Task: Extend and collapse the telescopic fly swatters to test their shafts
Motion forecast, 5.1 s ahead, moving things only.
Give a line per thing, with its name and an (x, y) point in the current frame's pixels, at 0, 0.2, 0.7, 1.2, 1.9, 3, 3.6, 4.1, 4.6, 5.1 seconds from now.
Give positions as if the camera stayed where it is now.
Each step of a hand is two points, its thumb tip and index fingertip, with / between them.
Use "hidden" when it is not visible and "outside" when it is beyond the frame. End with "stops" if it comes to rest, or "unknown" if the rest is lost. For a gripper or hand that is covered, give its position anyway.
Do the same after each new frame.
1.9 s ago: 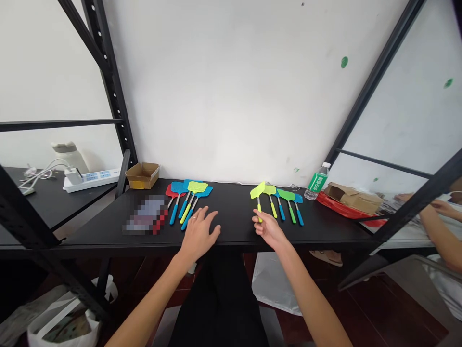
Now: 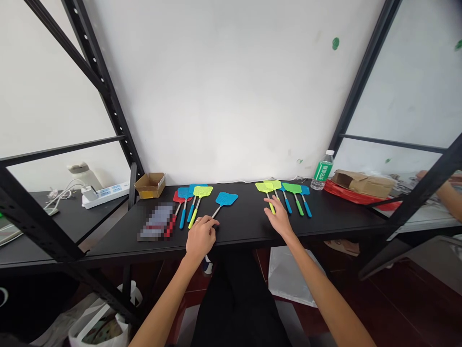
blue telescopic fly swatter: (219, 207) (219, 207) (219, 207) (230, 211) (244, 212) (253, 217) (251, 217) (253, 214) stops
left hand: (210, 226)/(219, 225) (211, 226)/(219, 225) (211, 225)/(219, 225) (214, 225)/(219, 218) (231, 228)/(234, 221) (231, 226)/(236, 225) (228, 224)/(233, 227) (226, 222)/(231, 222) (229, 227)/(232, 225) (229, 227)/(231, 222)
right hand: (267, 208)/(264, 200) (267, 207)/(263, 210) (264, 210)/(261, 215) (262, 212)/(258, 214) (251, 213)/(244, 215) (254, 211)/(261, 225) (253, 211)/(259, 224) (256, 208)/(261, 221) (257, 206)/(257, 220) (259, 203)/(254, 219)

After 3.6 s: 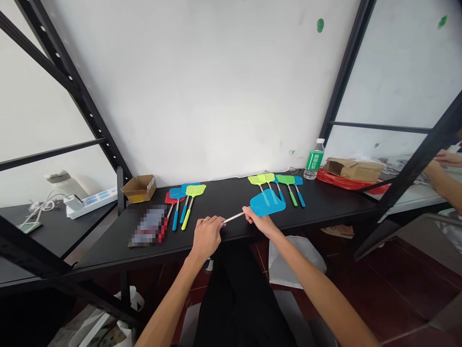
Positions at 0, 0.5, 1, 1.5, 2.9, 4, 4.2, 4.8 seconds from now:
left hand: (219, 223)/(225, 226) (217, 221)/(223, 220) (220, 226)/(224, 223) (221, 226)/(223, 221) (225, 227)/(224, 225) (219, 223)/(219, 231) (217, 222)/(218, 229) (213, 218)/(214, 220)
right hand: (244, 207)/(251, 220) (246, 204)/(253, 216) (247, 202)/(249, 216) (249, 198)/(246, 215) (244, 205)/(253, 220) (246, 206)/(255, 218) (248, 204)/(258, 214) (253, 199)/(261, 212)

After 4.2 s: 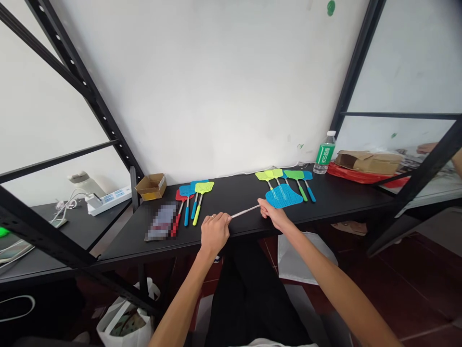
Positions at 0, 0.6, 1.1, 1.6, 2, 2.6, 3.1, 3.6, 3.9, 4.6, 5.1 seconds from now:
left hand: (228, 217)/(229, 223) (223, 213)/(224, 215) (229, 218)/(230, 218) (229, 218)/(229, 218) (229, 218)/(229, 219) (229, 218)/(229, 219) (229, 218)/(229, 219) (229, 218)/(229, 218) (228, 218)/(231, 217) (248, 222)/(239, 238) (249, 222)/(243, 238)

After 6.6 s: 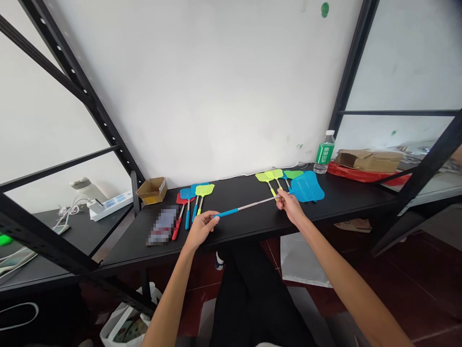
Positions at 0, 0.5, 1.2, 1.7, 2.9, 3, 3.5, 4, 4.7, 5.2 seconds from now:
left hand: (220, 217)/(220, 216) (220, 217)/(221, 220) (218, 214)/(220, 226) (225, 221)/(223, 223) (221, 219)/(218, 217) (221, 219)/(218, 216) (216, 212)/(217, 222) (213, 210)/(210, 227) (226, 221)/(225, 218) (222, 214)/(221, 230)
right hand: (277, 189)/(278, 201) (277, 189)/(276, 202) (276, 190)/(276, 203) (276, 190)/(275, 203) (276, 189)/(276, 203) (276, 189)/(276, 203) (279, 187)/(287, 205) stops

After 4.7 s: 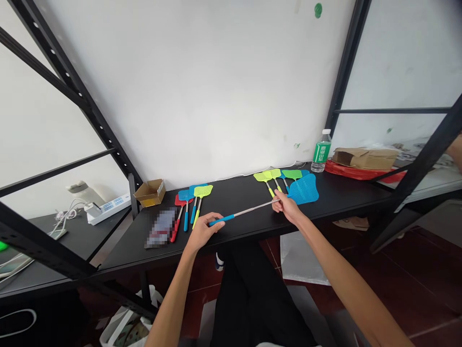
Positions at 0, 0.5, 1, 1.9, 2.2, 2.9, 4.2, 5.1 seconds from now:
left hand: (224, 222)/(223, 219) (220, 215)/(220, 231) (220, 215)/(219, 230) (227, 225)/(228, 223) (230, 226)/(232, 221) (230, 223)/(230, 225) (230, 223)/(230, 224) (227, 222)/(228, 230)
right hand: (274, 189)/(282, 207) (274, 189)/(283, 207) (273, 190)/(280, 206) (269, 195)/(278, 212) (267, 196)/(276, 215) (266, 198)/(275, 217) (266, 197)/(275, 212) (267, 196)/(276, 212)

